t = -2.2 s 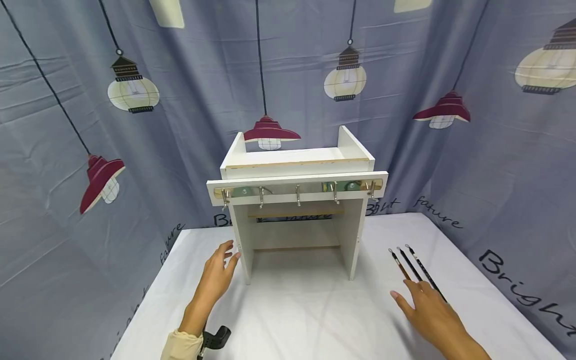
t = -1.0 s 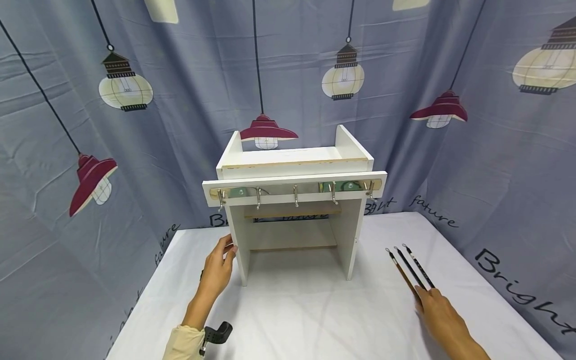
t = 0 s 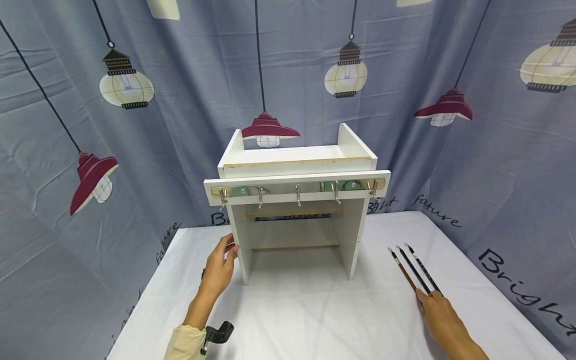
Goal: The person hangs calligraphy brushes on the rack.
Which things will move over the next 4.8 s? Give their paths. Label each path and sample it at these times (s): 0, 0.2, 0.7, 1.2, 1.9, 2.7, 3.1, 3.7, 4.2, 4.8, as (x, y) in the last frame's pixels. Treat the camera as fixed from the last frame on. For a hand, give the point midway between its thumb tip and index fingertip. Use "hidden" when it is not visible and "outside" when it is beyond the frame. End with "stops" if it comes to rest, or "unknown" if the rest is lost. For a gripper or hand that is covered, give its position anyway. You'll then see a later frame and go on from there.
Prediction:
brown-handled calligraphy brush: (411, 284) (411, 284) (411, 283) (413, 281) (418, 259) (408, 259) (406, 261) (400, 259) (385, 255) (372, 248)
right hand: (429, 297) (429, 297) (430, 299) (429, 296) (435, 290) (428, 295) (425, 297) (418, 292) (397, 285) (379, 268)

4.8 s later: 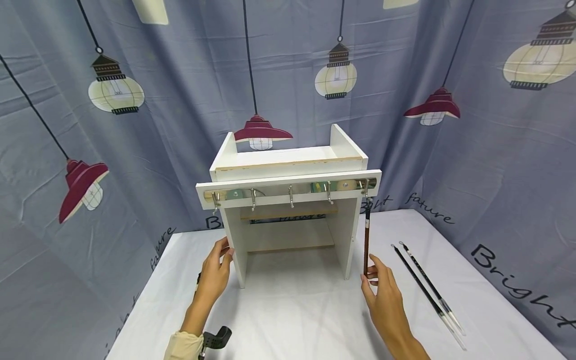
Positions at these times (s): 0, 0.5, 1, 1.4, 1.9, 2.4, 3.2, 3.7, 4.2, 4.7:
right hand: (373, 267) (367, 257) (364, 258) (365, 257) (380, 267) (423, 276) (428, 284) stops

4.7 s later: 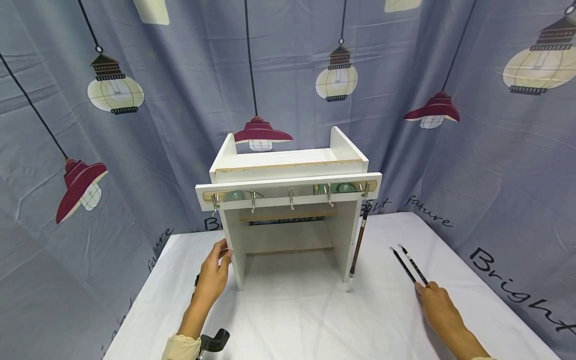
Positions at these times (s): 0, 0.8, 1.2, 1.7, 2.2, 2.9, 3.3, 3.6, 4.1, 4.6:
long black calligraphy brush: (416, 283) (417, 284) (418, 285) (416, 275) (416, 262) (424, 259) (397, 271) (381, 272) (367, 270) (363, 268)
right hand: (429, 290) (431, 292) (430, 291) (427, 283) (429, 277) (433, 276) (408, 284) (392, 286) (379, 284) (376, 284)

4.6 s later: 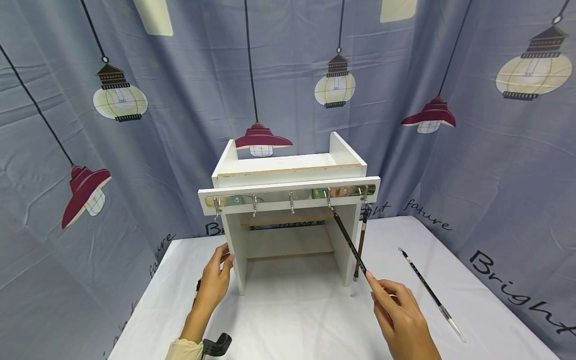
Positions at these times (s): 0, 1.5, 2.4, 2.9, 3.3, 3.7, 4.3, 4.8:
long black calligraphy brush: (361, 264) (348, 262) (331, 255) (327, 251) stops
right hand: (376, 286) (361, 280) (339, 264) (334, 260) (331, 259) (335, 260) (361, 266) (411, 267)

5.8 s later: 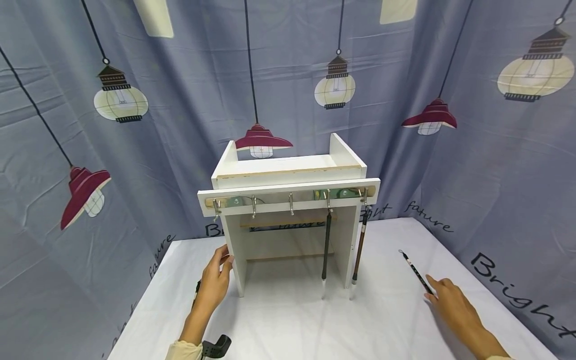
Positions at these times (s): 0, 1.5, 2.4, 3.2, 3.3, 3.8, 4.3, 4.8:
black calligraphy brush with white label: (429, 291) (429, 291) (430, 288) (440, 287) (446, 291) hidden (407, 263) (352, 265)
right hand: (436, 286) (436, 290) (436, 291) (436, 282) (435, 279) (431, 270) (415, 269) (367, 282)

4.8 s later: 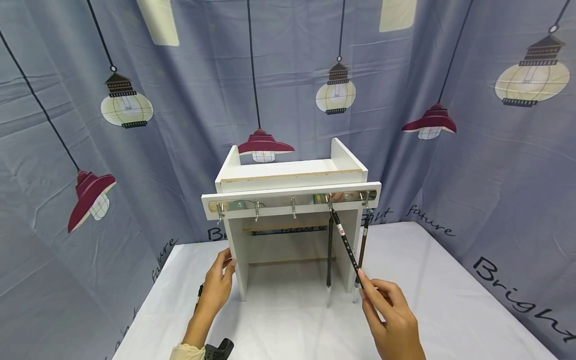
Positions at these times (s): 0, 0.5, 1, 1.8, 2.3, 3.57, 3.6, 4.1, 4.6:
black calligraphy brush with white label: (355, 264) (327, 268) (323, 268) (319, 267) (318, 267) (299, 260) stops
right hand: (369, 284) (344, 288) (339, 287) (335, 287) (332, 287) (307, 272) (307, 272) (301, 270) (305, 272)

